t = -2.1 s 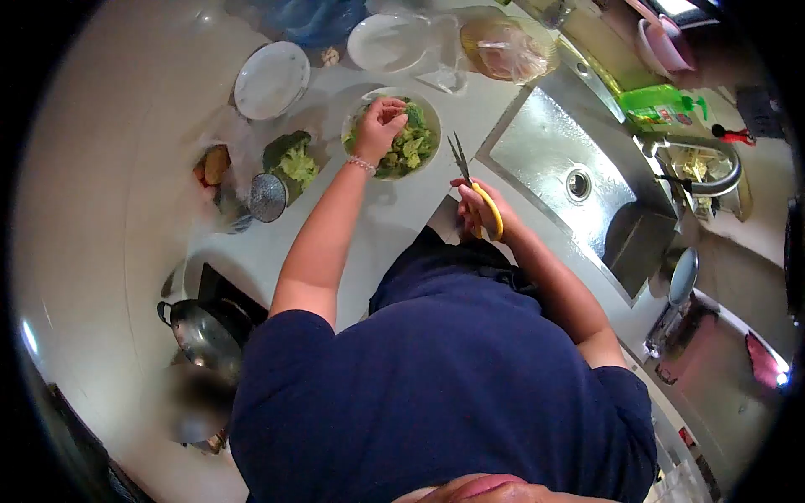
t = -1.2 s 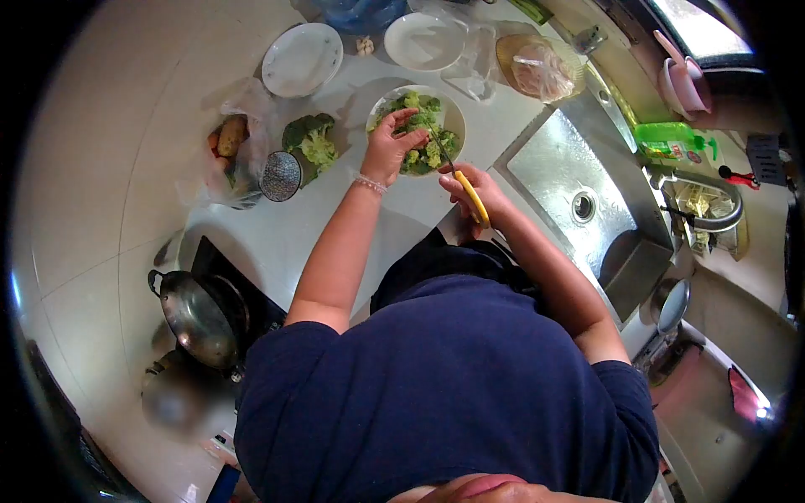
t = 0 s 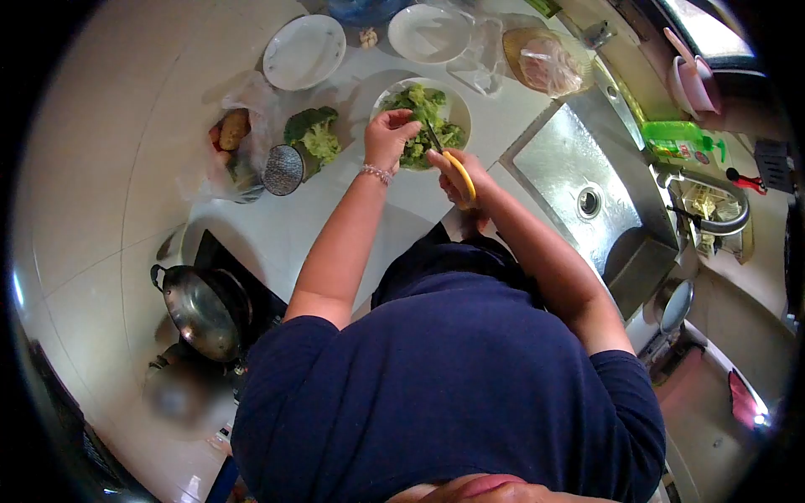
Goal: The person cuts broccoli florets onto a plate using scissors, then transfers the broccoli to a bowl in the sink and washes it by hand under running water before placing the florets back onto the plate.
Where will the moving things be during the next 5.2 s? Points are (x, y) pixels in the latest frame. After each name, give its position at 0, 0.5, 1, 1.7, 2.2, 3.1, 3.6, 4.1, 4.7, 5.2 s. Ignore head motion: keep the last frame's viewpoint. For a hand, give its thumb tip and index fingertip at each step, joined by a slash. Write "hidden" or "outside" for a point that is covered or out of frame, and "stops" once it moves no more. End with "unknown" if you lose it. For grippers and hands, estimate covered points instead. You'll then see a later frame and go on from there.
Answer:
yellow-handled scissors: (447, 157) (448, 154) (451, 156) (454, 164) (452, 161) (447, 158) (454, 164) (446, 163) (454, 159) (475, 167)
large broccoli floret: (416, 116) (405, 122) (415, 114) (415, 114) (418, 123) (411, 127) (410, 119) (421, 130) (407, 131) hidden
left hand: (418, 125)/(410, 114) (393, 127)/(391, 120) (414, 127)/(401, 117) (413, 126)/(400, 116) (419, 130)/(408, 120) (406, 129)/(402, 124) (406, 124)/(398, 118) (420, 133)/(412, 128) (413, 138)/(406, 120) (412, 124)/(409, 103)
right hand: (429, 150)/(436, 169) (433, 140)/(425, 161) (430, 152)/(440, 166) (434, 160)/(436, 169) (429, 156)/(438, 173) (434, 146)/(427, 167) (433, 161)/(440, 172) (426, 161)/(441, 176) (442, 144)/(431, 166) (457, 160)/(464, 177)

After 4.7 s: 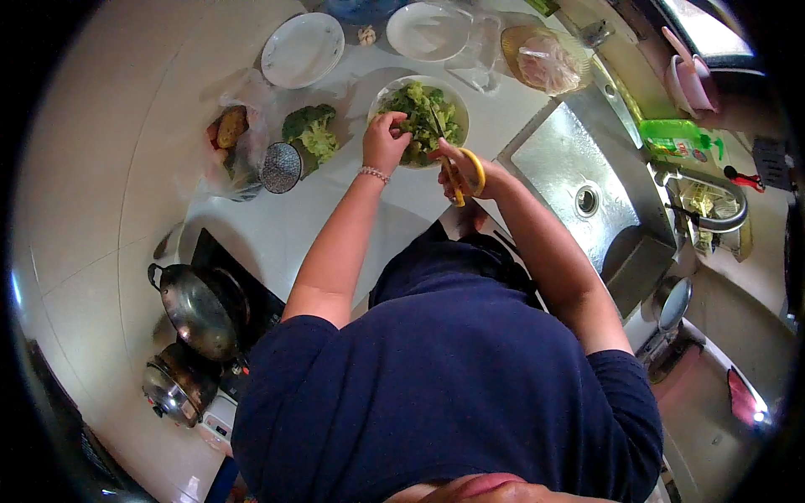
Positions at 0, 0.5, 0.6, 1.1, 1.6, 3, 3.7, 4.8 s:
yellow-handled scissors: (453, 156) (474, 164) (467, 163) (483, 170) (463, 162) (485, 171) (479, 176) (481, 166)
pile of cut broccoli florets: (421, 121) (421, 121) (421, 121) (424, 123) (426, 123) (422, 115) (425, 117) (435, 110)
left hand: (411, 135)/(404, 117) (411, 122)/(408, 100) (415, 116)/(403, 99) (399, 114)/(384, 99) (395, 117)/(397, 98) (395, 102)/(395, 94) (433, 135)/(444, 99) (424, 111)/(423, 89)
right hand: (441, 141)/(429, 163) (456, 157)/(463, 174) (449, 154)/(455, 173) (467, 164)/(468, 172) (444, 155)/(447, 163) (470, 170)/(471, 172) (465, 175)/(465, 179) (463, 163)/(465, 164)

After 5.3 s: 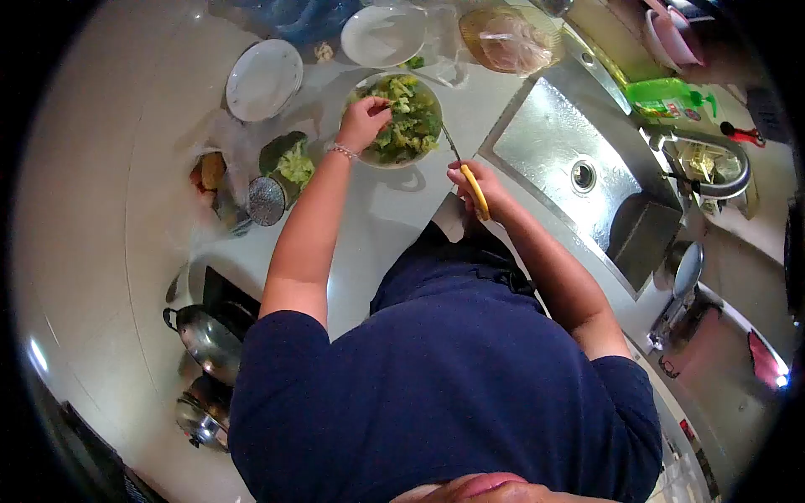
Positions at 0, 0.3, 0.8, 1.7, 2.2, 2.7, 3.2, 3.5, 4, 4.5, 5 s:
yellow-handled scissors: (467, 172) (445, 170) (438, 161) (427, 155) (459, 150) (470, 148) (484, 158) (482, 160) (449, 124) (446, 133) (446, 133)
white deep plate: (395, 119) (395, 119) (395, 119) (395, 119) (395, 119) (395, 119) (395, 119) (395, 119) (395, 119) (393, 123) (483, 174)
pile of cut broccoli florets: (401, 121) (401, 121) (401, 121) (401, 121) (401, 121) (401, 121) (401, 121) (401, 121) (401, 121) (387, 126) (489, 185)
pale-stemmed broccoli piece: (394, 104) (397, 121) (399, 121) (405, 125) hidden hidden hidden hidden hidden hidden hidden
left hand: (390, 110)/(390, 106) (383, 121)/(383, 119) (388, 117)/(387, 120) (395, 124)/(392, 127) (404, 91)/(396, 69) (418, 83)/(412, 67) (436, 77)/(425, 60) (427, 80)/(425, 63) (359, 164)/(348, 152) (360, 154)/(360, 152) (436, 190)/(439, 184)
right hand: (448, 173)/(450, 172) (426, 177)/(434, 159) (414, 161)/(425, 163) (406, 156)/(421, 165) (440, 146)/(442, 155) (459, 156)/(476, 140) (480, 167)/(491, 152) (478, 168)/(490, 152) (445, 141)/(452, 119) (472, 194)/(472, 183) (536, 206)/(525, 190)

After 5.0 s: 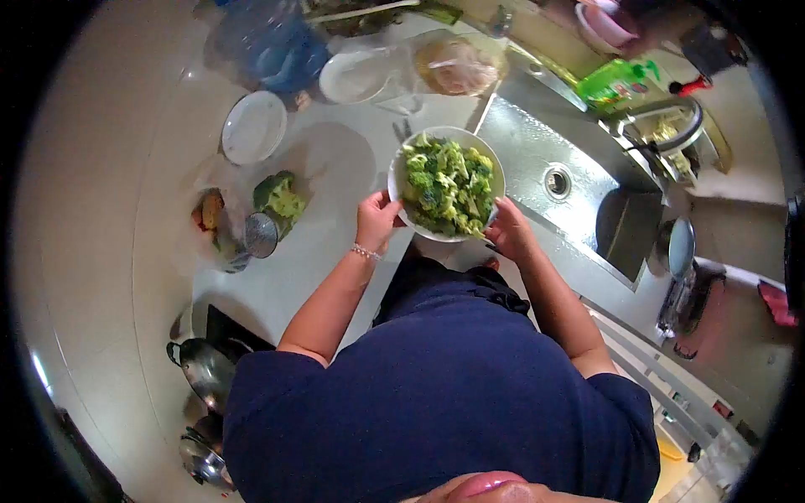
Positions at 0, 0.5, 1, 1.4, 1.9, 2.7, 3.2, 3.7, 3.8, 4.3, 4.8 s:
white deep plate: (447, 184) (576, 220) (623, 237) (638, 269) (656, 306) (656, 285) (631, 277) (600, 227) (596, 221) (590, 215) (586, 211)
pile of cut broccoli florets: (447, 186) (592, 229) (643, 243) (653, 274) (669, 311) (668, 288) (642, 274) (615, 230) (616, 224) (604, 214) (600, 207)
round metal bowl: (679, 248) (679, 248) (679, 248) (679, 248) (679, 250) (638, 219) (566, 183) (606, 184) stops
left hand: (402, 199)/(405, 195) (591, 257)/(587, 212) (636, 282)/(660, 261) (656, 250)/(661, 234) (672, 253)/(662, 242) (621, 221)/(617, 209) (548, 193)/(538, 178) (608, 213)/(610, 189) (604, 233)/(612, 202) (589, 215)/(590, 189) (584, 199)/(590, 183)
right hand: (497, 200)/(486, 190) (605, 249)/(599, 238) (633, 274)/(633, 263) (643, 302)/(642, 292) (659, 334)/(660, 324) (661, 317)/(660, 306) (636, 305)/(638, 296) (616, 251)/(614, 243) (611, 242)/(609, 234) (606, 230)/(604, 224) (602, 226)/(599, 222)

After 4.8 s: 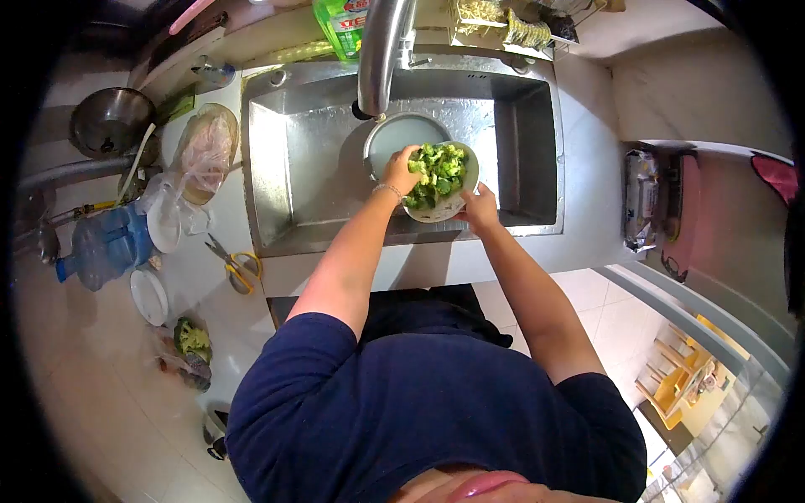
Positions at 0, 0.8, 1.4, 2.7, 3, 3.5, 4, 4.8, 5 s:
white deep plate: (440, 181) (442, 182) (445, 179) (458, 185) (467, 188) (471, 189) (376, 161) (362, 142) (374, 141)
pile of cut broccoli florets: (435, 174) (429, 163) (410, 149) (375, 190) stops
left hand: (420, 172)/(418, 148) (410, 173)/(402, 144) (440, 180)/(448, 164) (420, 168)/(435, 158) (407, 169)/(409, 162) (396, 161)/(399, 164) (338, 183)/(335, 174) (325, 169)/(325, 159) (332, 164)/(337, 154)
right hand: (462, 190)/(462, 185) (465, 194)/(465, 185) (465, 194)/(464, 183) (482, 202)/(483, 189) (493, 210)/(492, 198) (503, 208)/(500, 201) (429, 66)/(421, 48) (420, 80)/(423, 75) (426, 147)/(425, 136)

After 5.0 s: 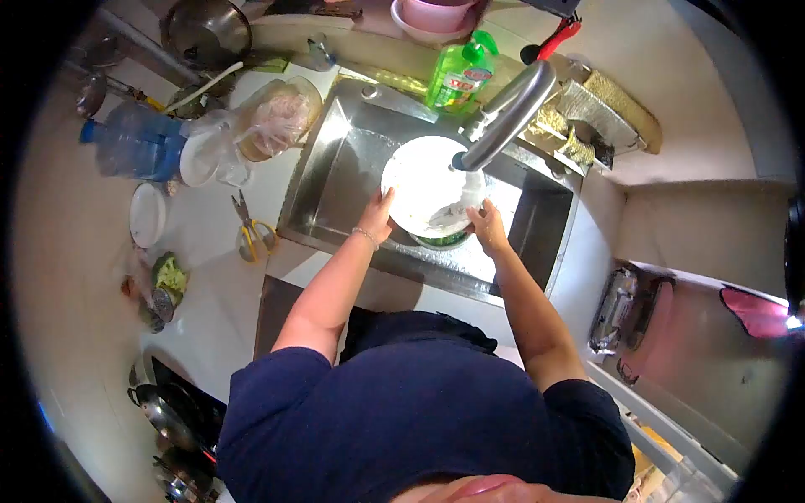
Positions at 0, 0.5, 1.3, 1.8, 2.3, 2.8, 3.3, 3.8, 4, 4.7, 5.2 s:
yellow-handled scissors: (249, 228) (249, 228) (249, 228) (249, 228) (249, 228) (249, 228) (245, 217) (254, 236) (285, 236) (410, 206) (423, 204)
white deep plate: (433, 186) (413, 200) (393, 182) (391, 188) (406, 186) (428, 205) (476, 235) (512, 265) (512, 267) (506, 278) (506, 281)
left hand: (393, 188)/(397, 182) (358, 187)/(374, 188) (364, 193)/(367, 189) (371, 211)/(371, 206) (381, 203)/(384, 202) (396, 192)/(399, 183) (263, 224)/(255, 219) (264, 253)/(254, 250) (290, 237)/(290, 237) (421, 200)/(431, 213) (432, 218)/(422, 207)
right hand: (470, 209)/(471, 199) (451, 207)/(449, 201) (433, 187)/(431, 180) (435, 171)/(430, 176) (441, 193)/(440, 190) (461, 220)/(458, 217) (509, 237)/(508, 237) (533, 292)/(530, 291) (533, 295)/(529, 293) (528, 306)/(524, 301) (528, 309)/(524, 303)

